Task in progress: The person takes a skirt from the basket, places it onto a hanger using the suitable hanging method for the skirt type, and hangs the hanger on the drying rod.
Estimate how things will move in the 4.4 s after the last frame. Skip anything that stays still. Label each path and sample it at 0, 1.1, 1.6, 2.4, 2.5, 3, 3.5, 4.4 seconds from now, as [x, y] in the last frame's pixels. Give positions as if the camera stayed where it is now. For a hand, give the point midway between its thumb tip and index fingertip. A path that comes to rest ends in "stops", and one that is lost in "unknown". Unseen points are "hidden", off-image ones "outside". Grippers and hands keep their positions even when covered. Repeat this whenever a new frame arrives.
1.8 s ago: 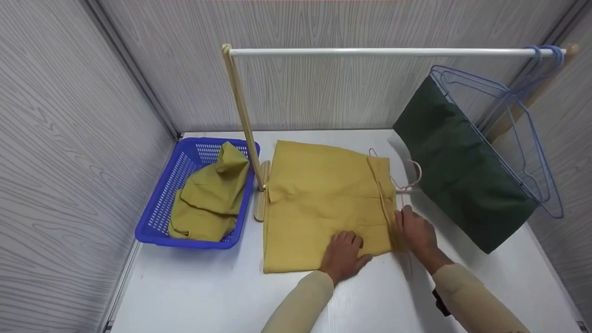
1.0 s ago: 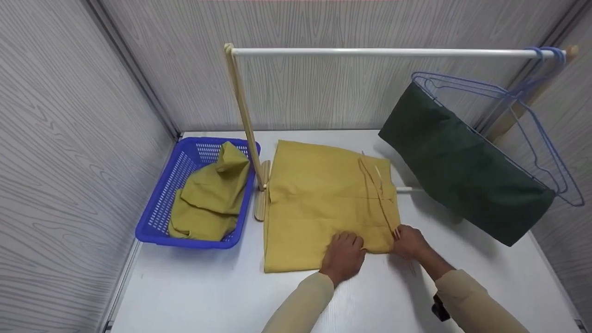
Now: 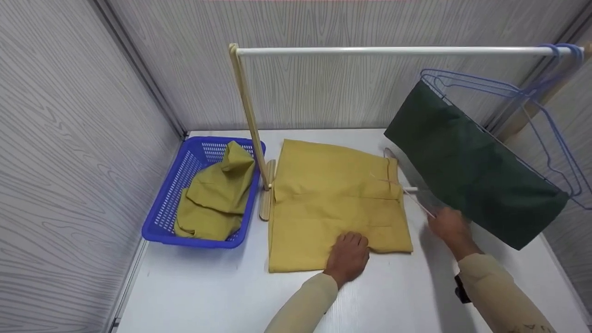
pink wire hanger: [409, 189] [410, 187] [421, 190] [408, 185] [405, 187] [405, 189] [396, 191] [379, 198]
left hand: [361, 242] [382, 244] [373, 217] [361, 208] [364, 213] [373, 224] [386, 231] [385, 237]
right hand: [428, 218] [423, 212] [424, 215] [402, 207] [397, 209] [400, 208] [397, 208] [384, 218]

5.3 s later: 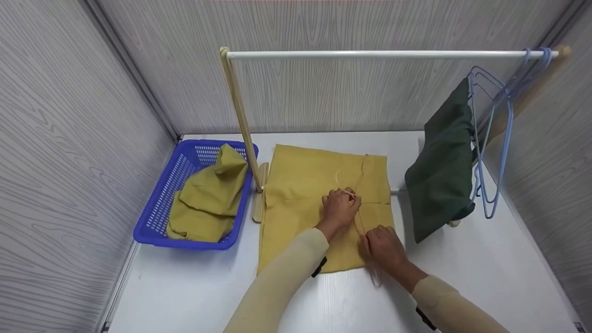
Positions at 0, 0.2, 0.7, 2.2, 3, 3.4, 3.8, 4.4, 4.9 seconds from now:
pink wire hanger: [357, 205] [356, 207] [352, 204] [338, 200] [330, 196] [326, 195] [328, 195] [336, 197] [334, 198]
left hand: [353, 195] [353, 194] [351, 189] [335, 179] [324, 176] [320, 176] [323, 187] [334, 211] [334, 214]
right hand: [362, 234] [366, 221] [373, 214] stops

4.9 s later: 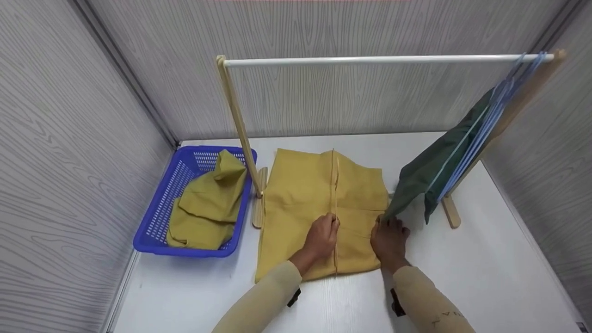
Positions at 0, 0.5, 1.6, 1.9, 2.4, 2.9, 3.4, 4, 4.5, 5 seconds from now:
mustard yellow skirt: [324, 209] [330, 202] [337, 186] [341, 183] [363, 172] [388, 174] [422, 141] [434, 170] [429, 175] [447, 170]
pink wire hanger: [334, 202] [340, 194] [357, 158] [362, 152] [389, 146] [419, 141] [471, 101] [475, 112] [466, 107] [494, 105]
left hand: [334, 218] [339, 208] [252, 186] [242, 193] [242, 198] [242, 199] stops
right hand: [373, 217] [342, 224] [349, 183] [352, 184] [373, 177] [402, 176] [448, 141] [476, 166] [485, 148] [505, 147]

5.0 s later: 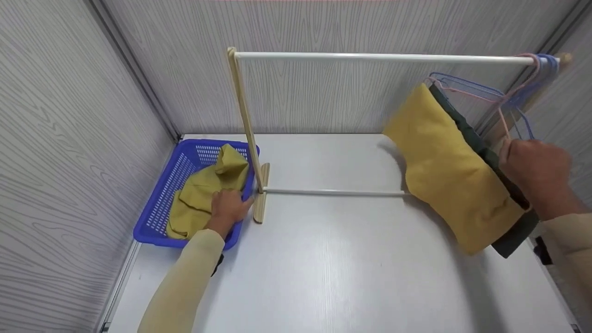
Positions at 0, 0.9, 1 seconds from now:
pink wire hanger: [500, 107] [499, 97] [489, 95]
right hand: [509, 149] [484, 87] [482, 75]

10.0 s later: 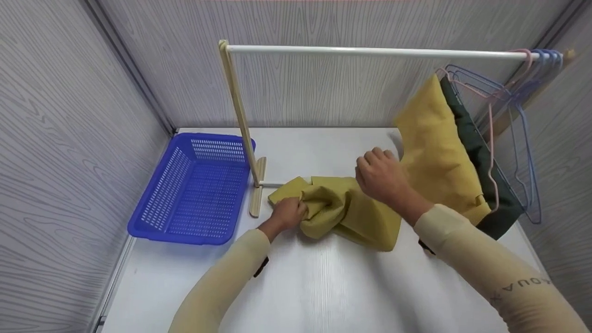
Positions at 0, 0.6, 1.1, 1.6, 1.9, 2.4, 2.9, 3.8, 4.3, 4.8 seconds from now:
olive yellow skirt: [340, 209] [354, 206] [343, 209] [344, 197] [349, 198] [350, 209] [343, 207] [338, 202] [337, 185] [334, 185]
left hand: [299, 204] [310, 184] [298, 183] unknown
right hand: [358, 162] [316, 203] [346, 180] [354, 146] [351, 143] [345, 161] [347, 176] [328, 159] [348, 144] [349, 153]

